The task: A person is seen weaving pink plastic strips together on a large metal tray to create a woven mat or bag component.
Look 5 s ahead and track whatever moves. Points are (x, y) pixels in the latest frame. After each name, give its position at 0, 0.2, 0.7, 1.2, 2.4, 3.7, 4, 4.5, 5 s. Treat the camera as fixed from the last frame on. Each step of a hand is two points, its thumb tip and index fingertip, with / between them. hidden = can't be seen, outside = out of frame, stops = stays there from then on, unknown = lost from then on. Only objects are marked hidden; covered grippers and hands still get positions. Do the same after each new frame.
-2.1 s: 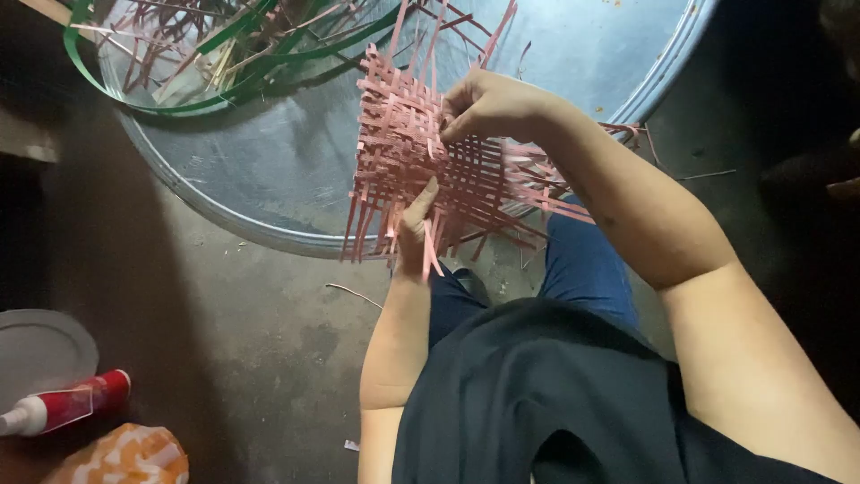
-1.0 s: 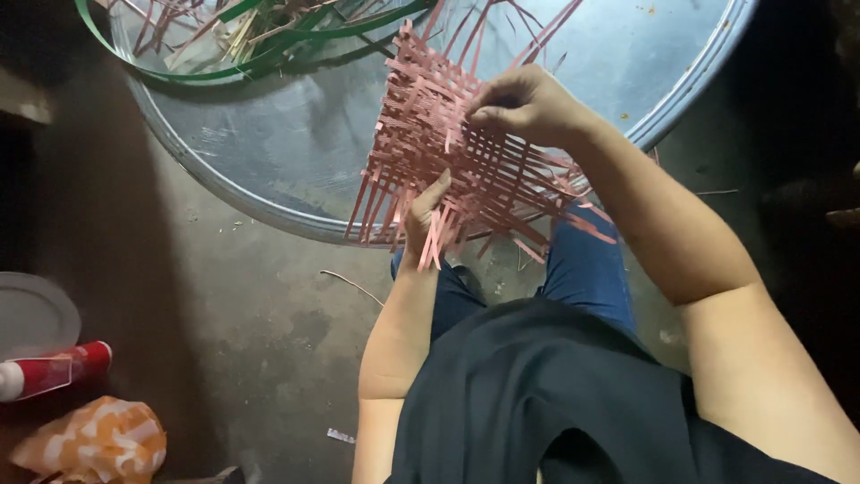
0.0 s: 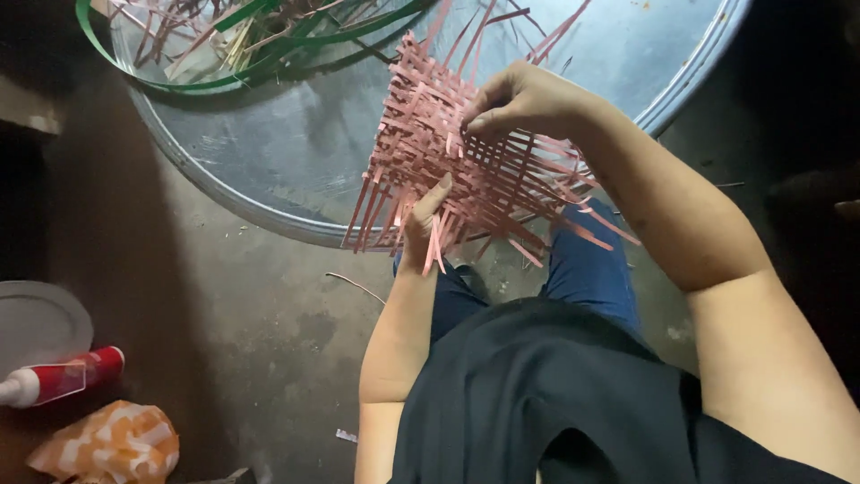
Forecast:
pink woven strip mat: (450, 151) (453, 151) (435, 144) (428, 144) (560, 127) (425, 151) (427, 154) (431, 146) (438, 150)
left hand: (445, 170)/(457, 144) (449, 174)/(458, 153) (454, 184)/(448, 160) (429, 161)/(445, 147) (575, 132)/(573, 129) (431, 182)/(434, 167) (431, 186)/(434, 168) (422, 164)/(449, 142) (428, 163)/(460, 144)
right hand: (469, 130)/(465, 133) (471, 140)/(466, 136) (454, 143)/(447, 128) (436, 153)/(426, 155) (552, 131)/(545, 132) (447, 157)/(425, 159) (448, 150)/(431, 154) (450, 154)/(444, 154) (463, 141)/(467, 149)

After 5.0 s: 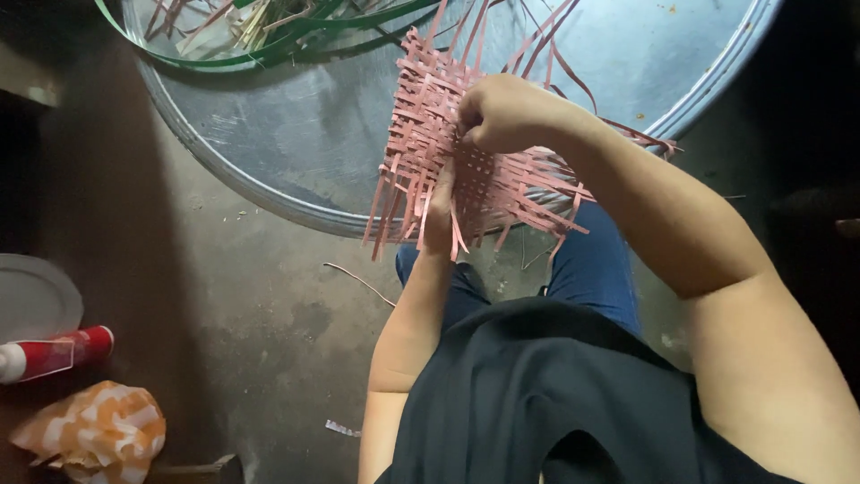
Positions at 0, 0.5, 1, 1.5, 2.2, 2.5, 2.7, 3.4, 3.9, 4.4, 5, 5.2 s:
pink woven strip mat: (457, 141) (462, 142) (455, 146) (456, 147) (435, 143) (444, 157) (446, 161) (449, 165) (449, 158) (452, 156) stops
left hand: (446, 155)/(479, 137) (451, 158)/(487, 138) (456, 178)/(458, 153) (453, 186)/(446, 163) (457, 199)/(444, 168) (414, 221)/(389, 195) (331, 277)/(271, 272) (457, 114)/(469, 97) (450, 89)/(458, 100) (464, 76)/(457, 82) (449, 81)/(454, 66) (439, 83)/(448, 74)
right hand: (483, 134)/(486, 143) (485, 143)/(481, 146) (470, 154)/(461, 145) (474, 160)/(458, 149) (454, 207)/(457, 125) (462, 221)/(459, 139) (473, 228)/(460, 144) (482, 199)/(456, 144) (482, 189)/(458, 132) (481, 175)/(468, 103) (473, 121)/(468, 87) (469, 121)/(465, 91)

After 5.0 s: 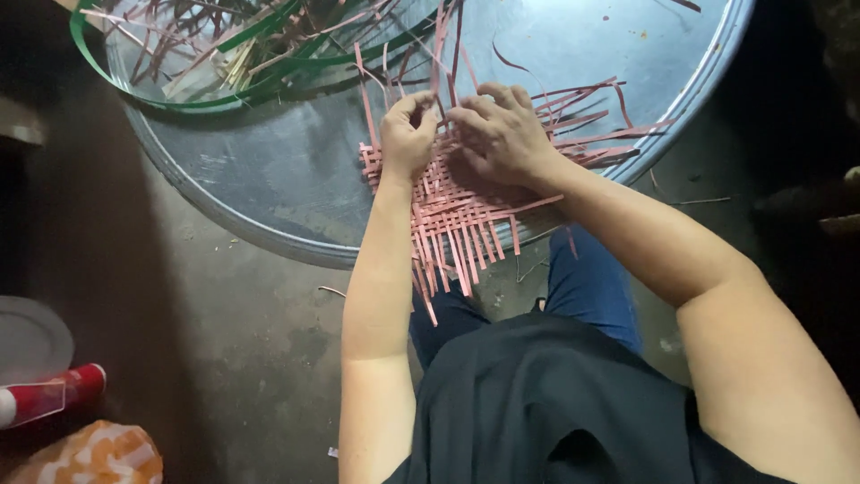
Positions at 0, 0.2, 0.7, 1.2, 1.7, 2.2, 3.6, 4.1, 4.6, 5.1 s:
left hand: (432, 108)/(436, 94) (423, 111)/(432, 103) (444, 144)/(430, 131) (444, 144)/(433, 136) (447, 143)/(445, 124) (445, 142)/(447, 124) (443, 138)/(442, 121) (438, 145)/(451, 121) (447, 141)/(451, 129) (453, 143)/(452, 125)
right hand: (459, 146)/(451, 115) (454, 147)/(449, 118) (455, 144)/(450, 121) (458, 145)/(446, 130) (458, 149)/(452, 126) (445, 105)/(462, 92) (456, 122)/(457, 122) (461, 144)/(462, 141) (482, 174)/(482, 176) (442, 201)/(450, 225)

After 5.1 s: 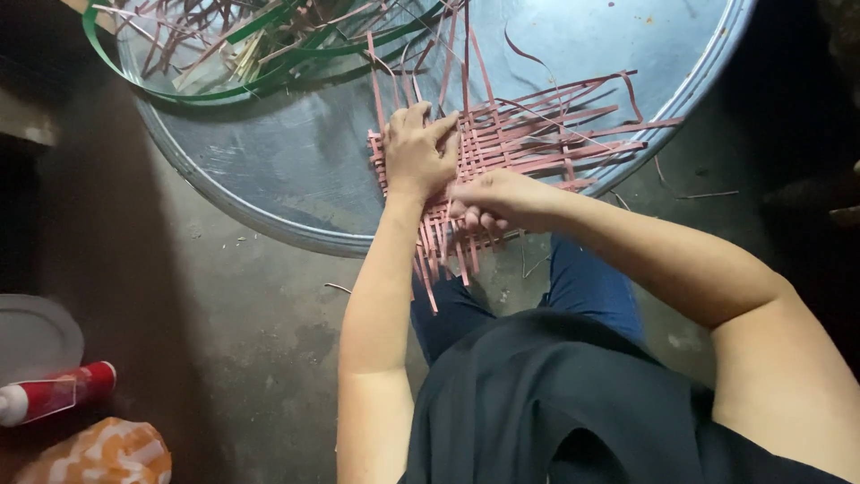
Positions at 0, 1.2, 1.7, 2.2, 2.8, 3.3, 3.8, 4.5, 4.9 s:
left hand: (456, 136)/(456, 119) (450, 133)/(451, 106) (451, 139)/(452, 128) (442, 146)/(450, 142) (447, 144)/(455, 138) (446, 137)/(447, 127) (451, 136)/(446, 118) (446, 135)/(456, 120) (456, 132)/(457, 121)
right hand: (446, 191)/(454, 216) (441, 213)/(444, 231) (474, 142)/(449, 120) (484, 167)/(459, 154) (430, 43)/(438, 42) (416, 71)/(414, 95) (487, 136)/(474, 132) (527, 84)/(535, 75) (492, 103)/(454, 174)

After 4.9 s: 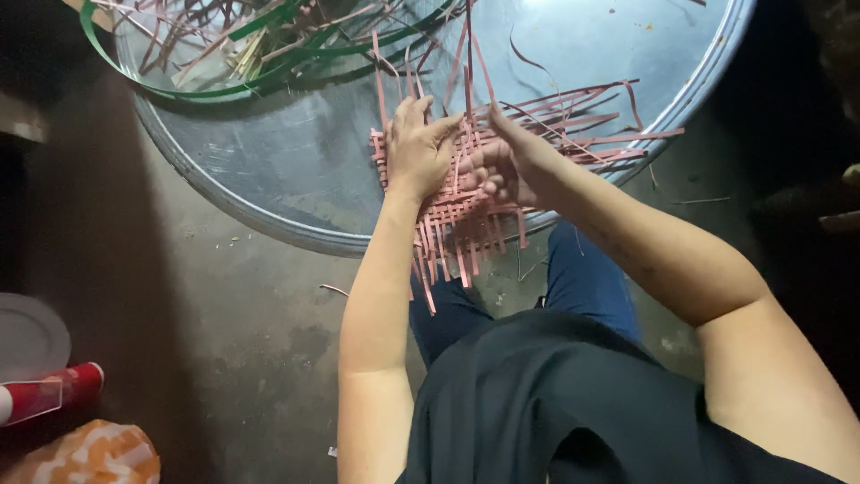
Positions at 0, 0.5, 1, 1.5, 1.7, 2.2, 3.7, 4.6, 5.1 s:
left hand: (459, 131)/(460, 120) (455, 135)/(462, 122) (447, 142)/(461, 137) (450, 150)/(452, 135) (455, 152)/(448, 123) (451, 150)/(448, 143) stops
right hand: (497, 102)/(457, 172) (457, 204)/(461, 207) (480, 82)/(487, 86) (468, 113)/(463, 113) (439, 125)/(448, 126) (464, 97)/(469, 98) (462, 123)/(460, 120) (455, 118)/(458, 120) (454, 119)/(459, 120)

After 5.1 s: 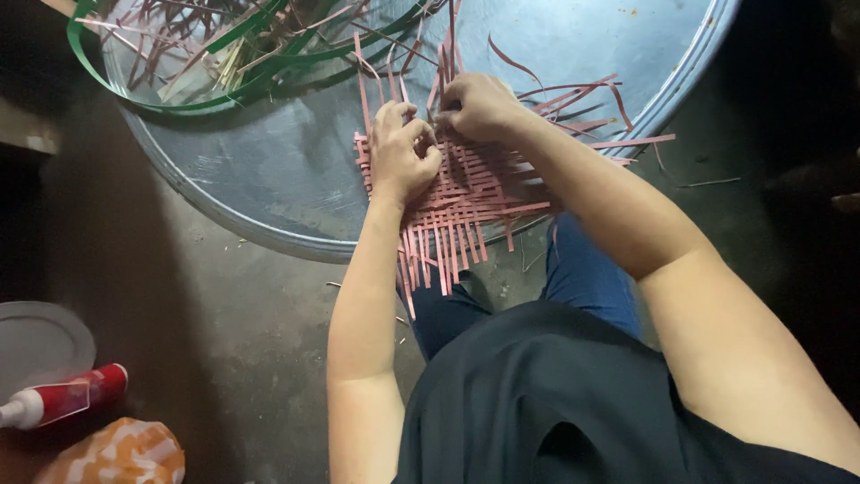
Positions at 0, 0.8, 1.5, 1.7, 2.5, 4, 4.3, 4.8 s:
pink woven strip mat: (438, 173) (438, 173) (439, 174) (438, 174) (438, 177) (441, 176) (490, 159) (517, 132)
left hand: (431, 151)/(428, 145) (436, 148)/(437, 136) (434, 147)/(430, 144) (434, 144)/(431, 139) (446, 152)/(436, 143) (433, 151)/(434, 143) (485, 130)/(491, 112) (521, 109)/(530, 58)
right hand: (438, 118)/(443, 118) (434, 120)/(444, 122) (439, 119)/(450, 122) (437, 118)/(450, 123) (445, 122)/(446, 118) (451, 130)/(444, 129) (490, 101)/(491, 95) (524, 62)/(532, 63)

